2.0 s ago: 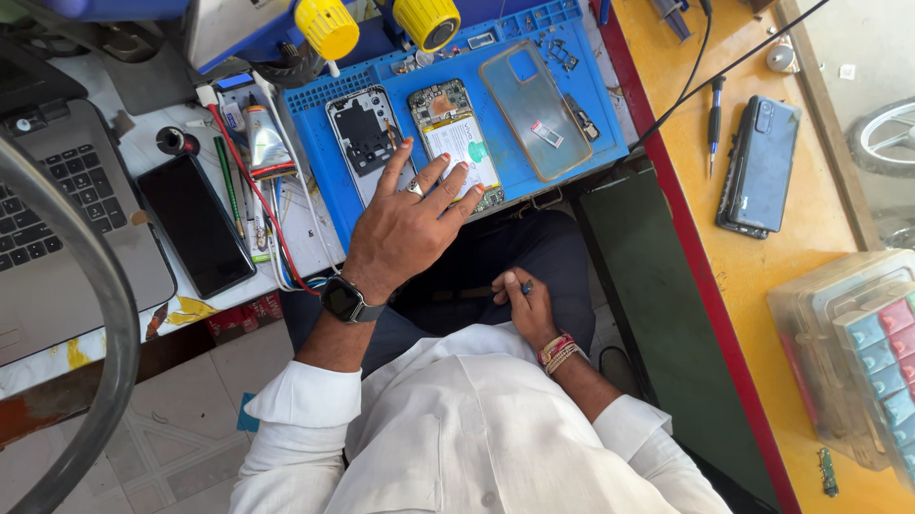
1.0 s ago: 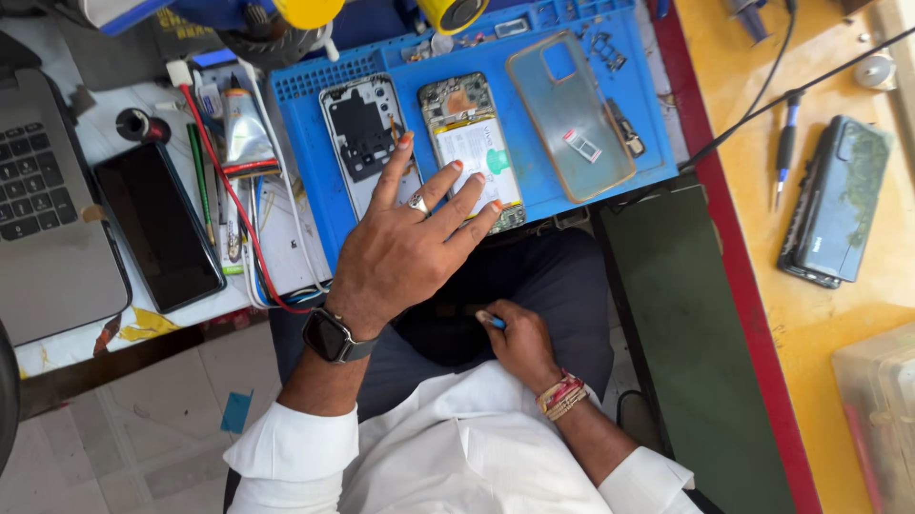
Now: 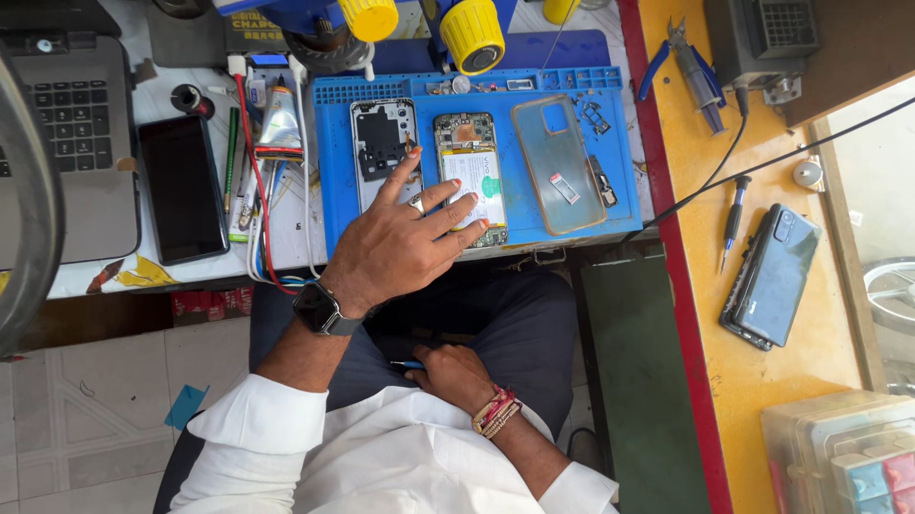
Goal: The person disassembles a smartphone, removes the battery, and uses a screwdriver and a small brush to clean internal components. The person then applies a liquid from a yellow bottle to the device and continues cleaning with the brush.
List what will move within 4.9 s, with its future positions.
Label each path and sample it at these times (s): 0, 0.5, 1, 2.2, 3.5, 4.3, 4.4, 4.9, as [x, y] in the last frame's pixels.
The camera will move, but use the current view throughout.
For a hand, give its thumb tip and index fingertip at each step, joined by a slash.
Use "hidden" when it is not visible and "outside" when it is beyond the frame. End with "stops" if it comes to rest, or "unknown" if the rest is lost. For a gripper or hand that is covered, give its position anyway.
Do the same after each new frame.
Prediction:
blue double-ended cleaning brush: [417, 364] [415, 365] [415, 367] [421, 370] [494, 326] [512, 266] [510, 267] [504, 270]
left hand: [463, 246]/[482, 230] [464, 249]/[479, 232] [462, 248]/[484, 230] [459, 252]/[484, 232] [447, 168]/[448, 149] stops
right hand: [407, 377]/[417, 359] [406, 377]/[413, 358] [408, 379]/[416, 361] [412, 375]/[409, 356] [472, 281]/[482, 255] [483, 229]/[512, 198] [483, 230]/[510, 200] [482, 234]/[509, 205]

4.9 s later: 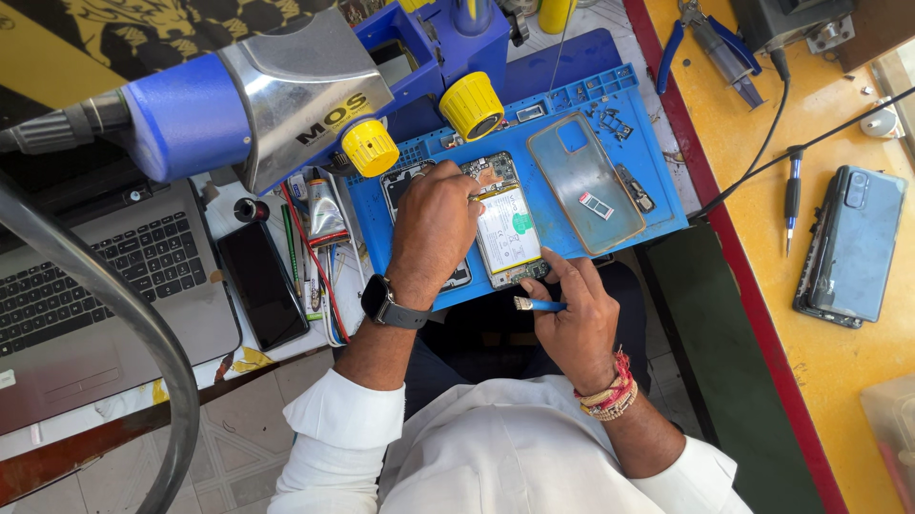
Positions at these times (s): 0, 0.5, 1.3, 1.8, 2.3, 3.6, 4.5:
blue double-ended cleaning brush: [548, 306] [546, 306] [549, 306] [547, 306] [547, 307] [498, 249] [511, 254]
left hand: [482, 210]/[475, 192] [482, 210]/[477, 193] [483, 206]/[475, 190] [483, 206]/[481, 185] [485, 221]/[486, 183] [459, 229]/[466, 206] [468, 234]/[472, 211]
right hand: [521, 273]/[542, 243] [522, 273]/[541, 243] [523, 273]/[543, 240] [522, 275]/[542, 243] [527, 279]/[542, 248] [472, 265]/[491, 207] [506, 254]/[506, 213]

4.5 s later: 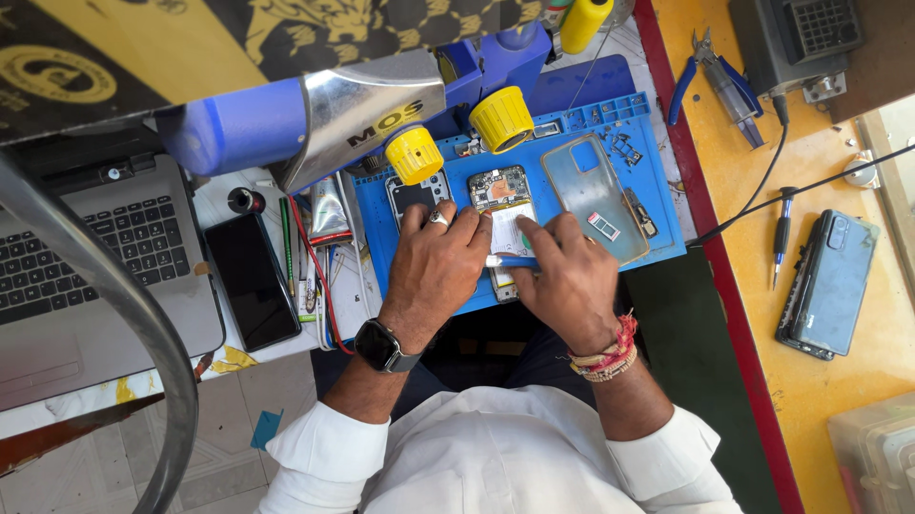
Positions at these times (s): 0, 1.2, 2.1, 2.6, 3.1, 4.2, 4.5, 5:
blue double-ended cleaning brush: [520, 261] [541, 181] [686, 62] [639, 11] hidden [716, 394] [728, 401] [712, 386]
yellow needle-tip squeeze bottle: [583, 23] [583, 23] [583, 23] [619, 11] hidden [552, 381] [576, 364] [581, 352]
left hand: [478, 238]/[484, 215] [477, 240]/[480, 223] [463, 360]/[461, 330] [425, 415]/[424, 397] [423, 406]/[444, 375] [557, 386]/[561, 354] [565, 363]/[595, 342] [574, 353]/[604, 337]
right hand: [514, 261]/[519, 220] [512, 188]/[523, 188] [642, 66]/[654, 55] [592, 15]/outside unknown

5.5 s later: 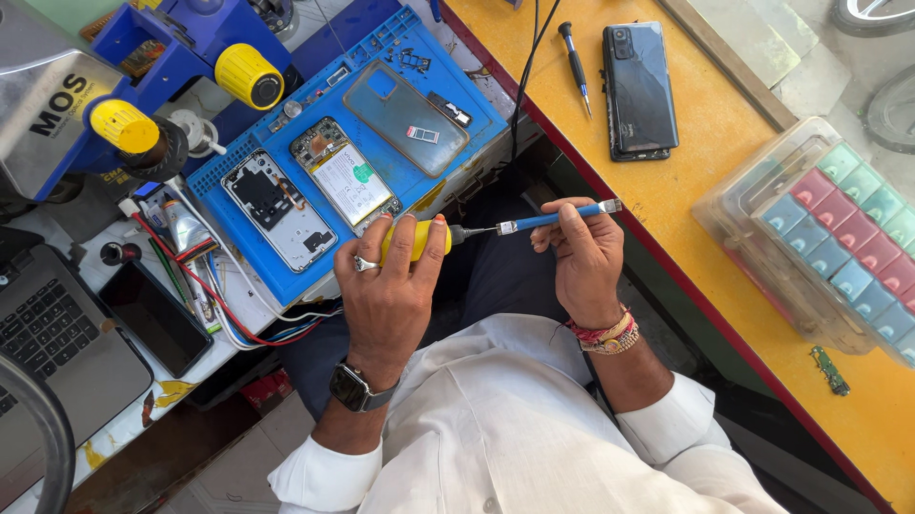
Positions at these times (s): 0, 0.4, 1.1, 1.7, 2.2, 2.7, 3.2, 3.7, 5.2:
blue double-ended cleaning brush: [558, 217] [552, 219] [550, 219] [548, 220] [549, 221] [553, 222] [618, 238] [891, 288] [423, 205]
yellow needle-tip squeeze bottle: [417, 240] [417, 241] [417, 242] [415, 242] [417, 242] [419, 244] [499, 235] [685, 193] [618, 202]
left hand: [430, 246]/[437, 220] [431, 247]/[437, 222] [431, 250]/[438, 226] [433, 249]/[438, 225] [432, 249]/[438, 225] [432, 249]/[439, 225] [506, 242]/[486, 203] [693, 215]/[676, 160] [368, 260]/[368, 255]
right hand: [570, 207]/[548, 208] [564, 206]/[541, 207] [561, 206]/[537, 208] [559, 206]/[537, 207] [560, 207]/[537, 208] [566, 211]/[542, 213] [634, 232]/[613, 225] outside/[889, 279] [401, 212]/[402, 206]

